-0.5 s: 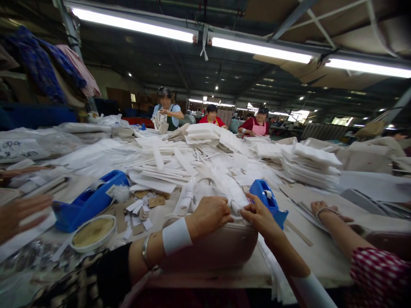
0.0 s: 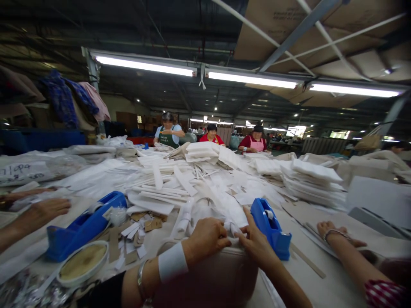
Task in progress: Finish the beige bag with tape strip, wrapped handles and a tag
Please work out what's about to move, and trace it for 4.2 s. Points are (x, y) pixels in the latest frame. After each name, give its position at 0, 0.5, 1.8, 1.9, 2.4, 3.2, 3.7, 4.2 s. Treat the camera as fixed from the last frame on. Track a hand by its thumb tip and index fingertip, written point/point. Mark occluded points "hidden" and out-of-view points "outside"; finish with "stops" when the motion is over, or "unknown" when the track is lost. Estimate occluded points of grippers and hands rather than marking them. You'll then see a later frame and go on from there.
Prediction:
beige bag with wrapped straps: (215, 250) (214, 259) (208, 251) (207, 250) (209, 254) (204, 260) (206, 257) (203, 258)
left hand: (230, 245)/(227, 246) (228, 246)/(224, 248) (234, 242)/(230, 244) (234, 242)/(231, 244) (236, 236)/(230, 239) (219, 253)/(218, 255) (172, 264)/(172, 244) (170, 263)/(167, 252)
right hand: (237, 232)/(240, 212) (234, 230)/(239, 216) (237, 236)/(235, 219) (237, 236)/(235, 221) (238, 233)/(243, 215) (244, 239)/(246, 228) (248, 244)/(249, 240) (237, 241)/(243, 250)

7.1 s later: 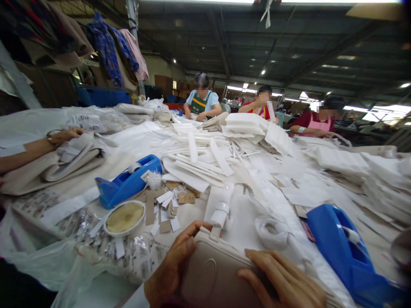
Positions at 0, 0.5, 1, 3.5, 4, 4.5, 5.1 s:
beige bag with wrapped straps: (239, 257) (240, 261) (238, 265) (264, 264) (254, 265) (247, 260) (237, 249)
left hand: (202, 245)/(207, 230) (208, 264)/(201, 235) (208, 262)/(204, 242) unknown

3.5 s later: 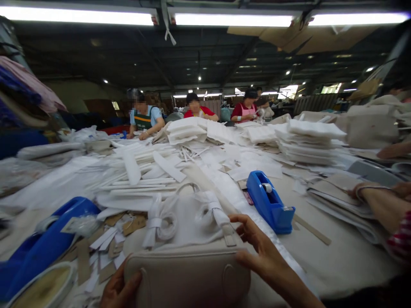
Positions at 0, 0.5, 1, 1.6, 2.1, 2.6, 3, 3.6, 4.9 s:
beige bag with wrapped straps: (188, 255) (181, 261) (175, 259) (180, 251) (184, 249) (179, 242) (176, 239) (185, 234) (188, 232)
right hand: (235, 249)/(231, 222) (224, 251)/(227, 215) unknown

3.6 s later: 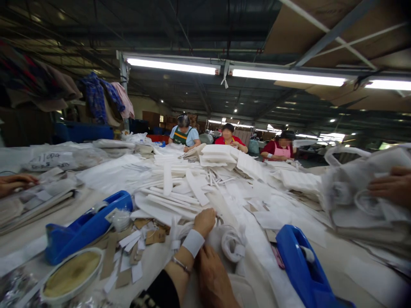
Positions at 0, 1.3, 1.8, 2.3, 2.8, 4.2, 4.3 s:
beige bag with wrapped straps: (209, 272) (212, 270) (213, 274) (211, 276) (217, 266) stops
right hand: (202, 263)/(193, 256) (223, 216)/(224, 215) (224, 218)/(223, 217) (229, 224)/(226, 217) (229, 216)/(227, 210) (210, 190)/(213, 192) (217, 191)/(219, 193)

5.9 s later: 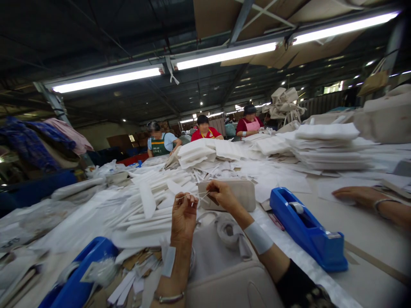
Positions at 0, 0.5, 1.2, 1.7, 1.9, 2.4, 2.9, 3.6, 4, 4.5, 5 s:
paper hang tag with string: (200, 198) (203, 198) (199, 197) (208, 212) (208, 211) (220, 205) (226, 195) (215, 214) (215, 212) (220, 209) (205, 203)
left hand: (189, 199)/(184, 196) (195, 196)/(185, 181) (193, 196)/(190, 181) (190, 196)/(187, 182) (188, 196)/(186, 182) (190, 198)/(191, 186) (205, 206)/(208, 204) (209, 224)/(218, 220) (208, 221)/(214, 219) (207, 211)/(206, 208) (199, 206)/(197, 204)
right hand: (210, 195)/(208, 191) (203, 203)/(200, 196) (200, 209)/(191, 193) (200, 210)/(195, 199) (201, 198)/(199, 200) (207, 193)/(212, 193) (215, 185)/(218, 189) (213, 215)/(218, 217) (215, 214)/(216, 216) (218, 208)/(210, 207) (208, 204)/(212, 207)

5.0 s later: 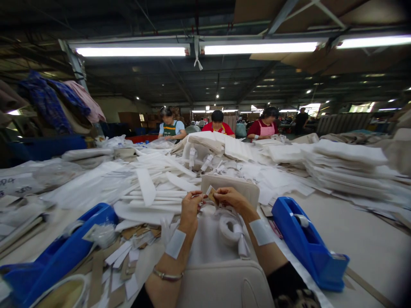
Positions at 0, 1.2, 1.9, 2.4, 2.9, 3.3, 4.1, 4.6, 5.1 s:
beige bag with wrapped straps: (215, 261) (215, 261) (215, 261) (215, 261) (210, 271) (216, 280) (220, 273) (222, 253) (221, 255)
paper hang tag with string: (210, 194) (210, 197) (222, 196) hidden hidden hidden hidden hidden hidden
left hand: (204, 195)/(201, 193) (207, 200)/(207, 200) (212, 208)/(220, 209) (203, 202)/(213, 198) unknown
right hand: (213, 196)/(216, 199) (216, 204)/(214, 199) (221, 204)/(218, 203) unknown

